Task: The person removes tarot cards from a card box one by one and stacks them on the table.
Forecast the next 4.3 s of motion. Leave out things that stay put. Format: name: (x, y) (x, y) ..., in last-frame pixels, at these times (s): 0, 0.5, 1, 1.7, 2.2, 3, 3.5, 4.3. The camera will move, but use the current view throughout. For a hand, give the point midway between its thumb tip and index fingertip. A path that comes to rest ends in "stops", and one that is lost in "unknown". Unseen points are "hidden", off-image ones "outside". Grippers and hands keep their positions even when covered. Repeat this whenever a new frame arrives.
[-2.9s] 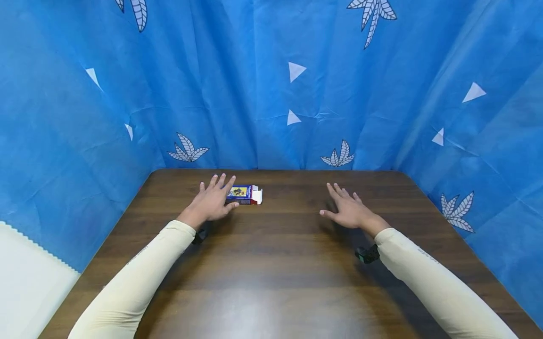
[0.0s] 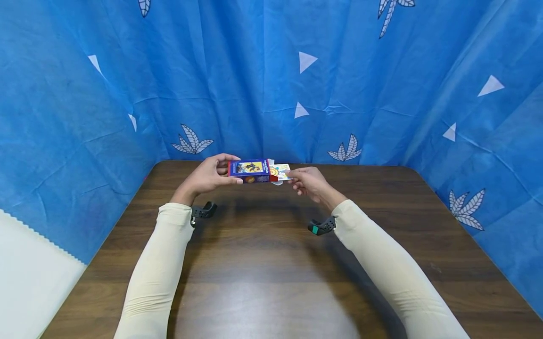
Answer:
tarot card with orange wheel: (279, 172) (284, 170) (312, 174) (335, 202) stops
right hand: (285, 175) (289, 171) (319, 161) (339, 190) (339, 192) (275, 174) (279, 176) (286, 170)

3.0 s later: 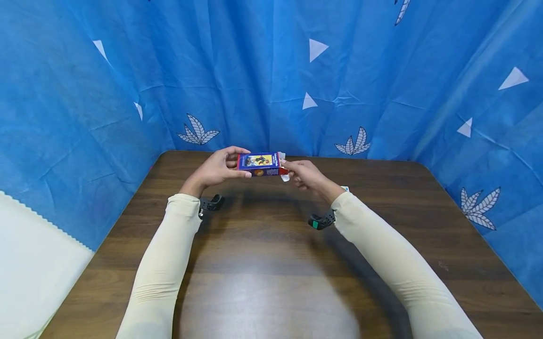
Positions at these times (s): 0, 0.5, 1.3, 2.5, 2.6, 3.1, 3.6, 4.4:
tarot card with yellow-robed figure: hidden (285, 167) (286, 162) (343, 192) (345, 195) (342, 198) (348, 202) (348, 202)
right hand: (281, 168) (285, 170) (293, 164) (349, 176) (350, 178) (347, 186) (325, 170) (281, 174)

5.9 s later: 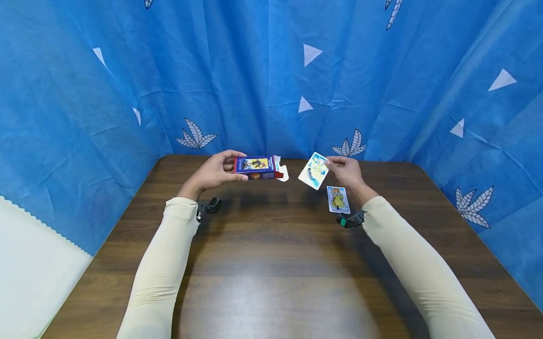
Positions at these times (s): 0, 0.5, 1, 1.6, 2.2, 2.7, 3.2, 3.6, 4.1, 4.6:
light blue tarot card: (315, 170) (341, 192) (341, 198) (339, 198) (339, 198) (339, 198) (339, 198) (339, 198) (339, 198) hidden
yellow tarot card with colorful figure: hidden hidden hidden hidden hidden (284, 168) (295, 169) (323, 176) (342, 193) (339, 198)
right hand: (328, 160) (345, 179) (344, 185) (335, 176) (279, 170) (288, 171) (308, 165) (328, 161) (344, 178) (342, 184)

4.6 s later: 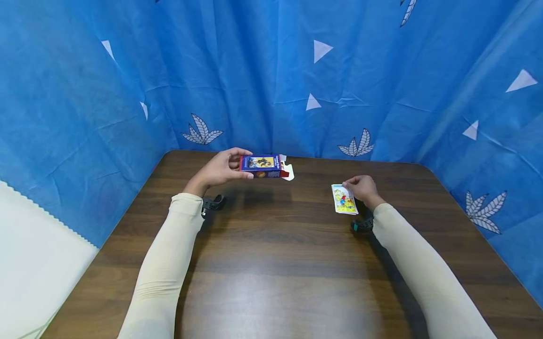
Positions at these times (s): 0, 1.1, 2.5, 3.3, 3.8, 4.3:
dark blue and white tarot card: hidden hidden (312, 174) (346, 194) (344, 197) (339, 197)
right hand: (348, 185) (289, 168) (325, 165) (350, 180) (349, 184) (347, 186)

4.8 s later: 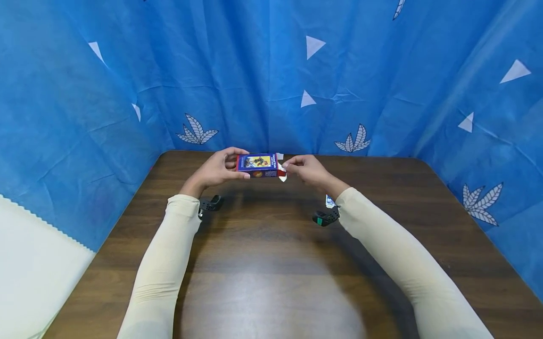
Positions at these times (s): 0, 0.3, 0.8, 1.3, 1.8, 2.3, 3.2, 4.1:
tarot card with red and green picture: hidden hidden (281, 166) (292, 166) (325, 172) (338, 189) (339, 196) hidden

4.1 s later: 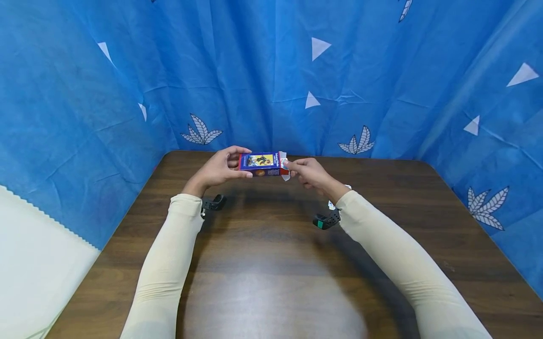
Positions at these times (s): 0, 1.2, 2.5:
white card with printed text: (284, 164) (333, 172) (339, 200)
right hand: (285, 168) (338, 160) (322, 166)

